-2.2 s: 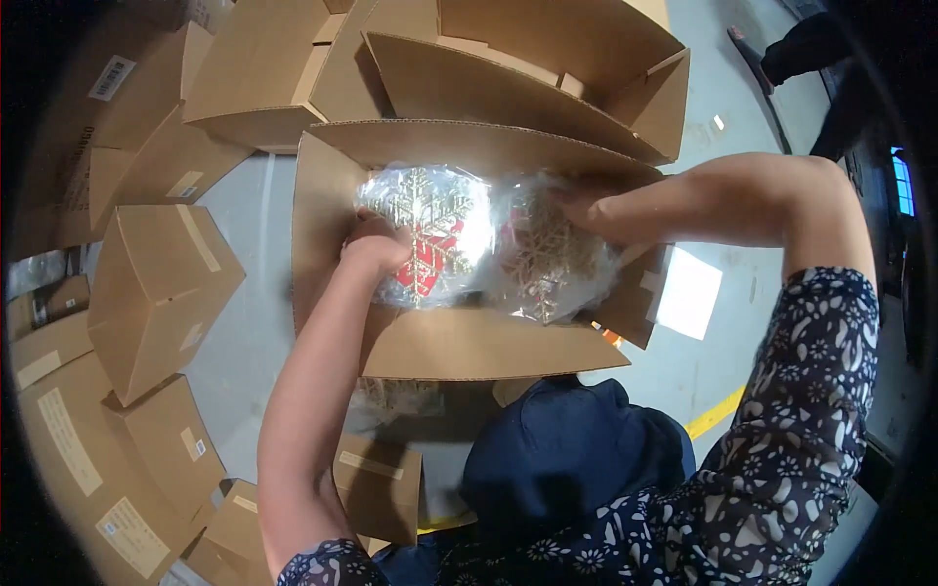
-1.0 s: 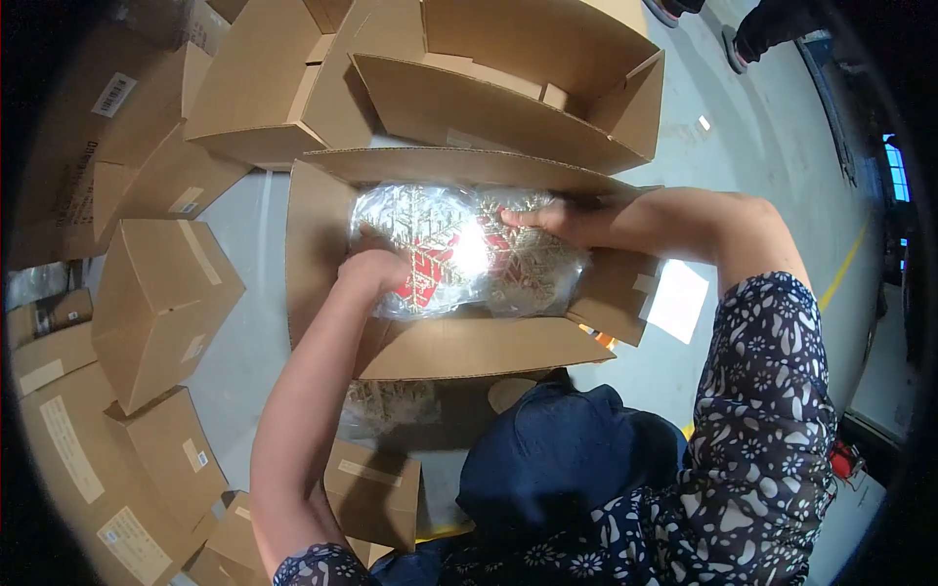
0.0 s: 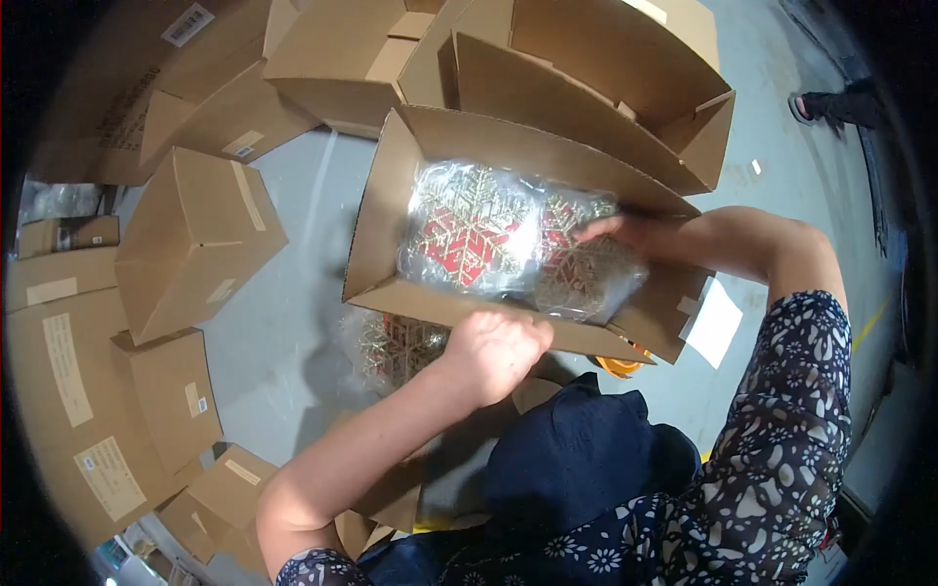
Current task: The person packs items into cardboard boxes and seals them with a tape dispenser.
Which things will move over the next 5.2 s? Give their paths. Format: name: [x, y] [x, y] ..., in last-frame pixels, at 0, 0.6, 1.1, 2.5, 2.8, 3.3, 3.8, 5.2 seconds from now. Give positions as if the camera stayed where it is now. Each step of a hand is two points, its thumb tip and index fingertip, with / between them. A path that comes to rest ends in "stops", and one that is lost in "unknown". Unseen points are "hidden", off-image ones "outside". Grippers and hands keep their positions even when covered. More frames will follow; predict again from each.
open cardboard box with white label: [520, 239] [515, 240] [518, 239] [527, 225] [535, 237] [534, 231] [549, 243] [536, 223]
bagged gold snowflake with red tag: [580, 255] [570, 256] [574, 255] [569, 274] [573, 275] [565, 267] [567, 288] [566, 277]
left hand: [521, 350]/[522, 342] [511, 353]/[515, 347] [517, 339]/[517, 335] [494, 305]/[489, 311] [489, 314]/[488, 300] [489, 322]/[499, 295] [527, 320]/[465, 273] [515, 336]/[514, 324]
right hand: [575, 233]/[565, 241] [576, 209]/[586, 195] [586, 207]/[577, 224] [567, 266]/[544, 292] [582, 279]/[581, 300] [573, 335]/[595, 316] [559, 274]/[588, 247] [572, 241]/[560, 243]

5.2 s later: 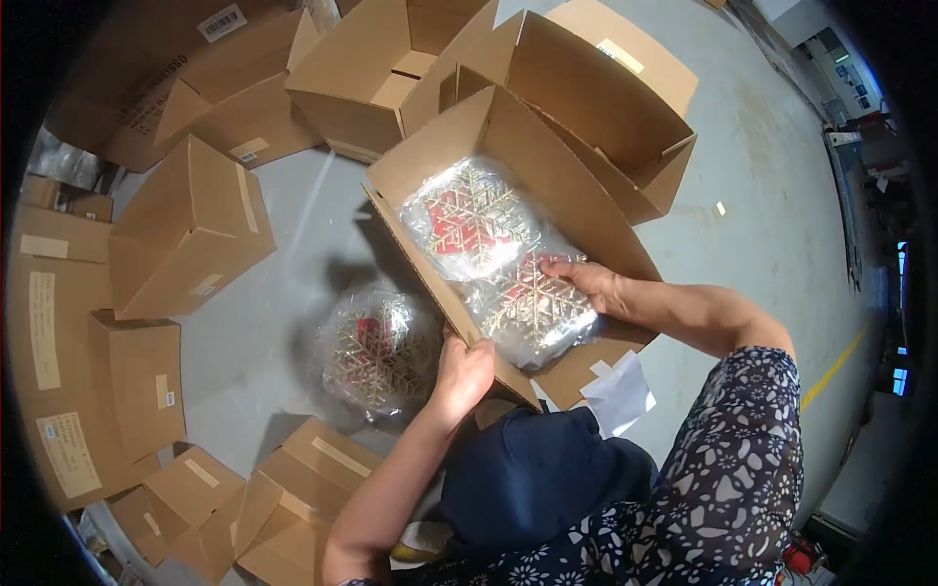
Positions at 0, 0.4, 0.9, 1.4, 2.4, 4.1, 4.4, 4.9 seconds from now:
bagged gold snowflake with red tag: [533, 297] [534, 294] [517, 296] [516, 284] [504, 285] [503, 239] [559, 306] [535, 275]
left hand: [483, 349]/[483, 340] [486, 350]/[487, 347] [487, 338]/[495, 334] [490, 337]/[502, 342] [438, 391]/[432, 382] [445, 423]/[437, 409] [454, 416]/[447, 401] [454, 420]/[448, 406]
right hand: [540, 267]/[530, 270] [548, 257]/[530, 269] [539, 245]/[542, 265] [537, 307]/[564, 238] [505, 250]/[488, 228] [518, 268]/[490, 229] [563, 332]/[545, 297] [543, 308]/[529, 272]

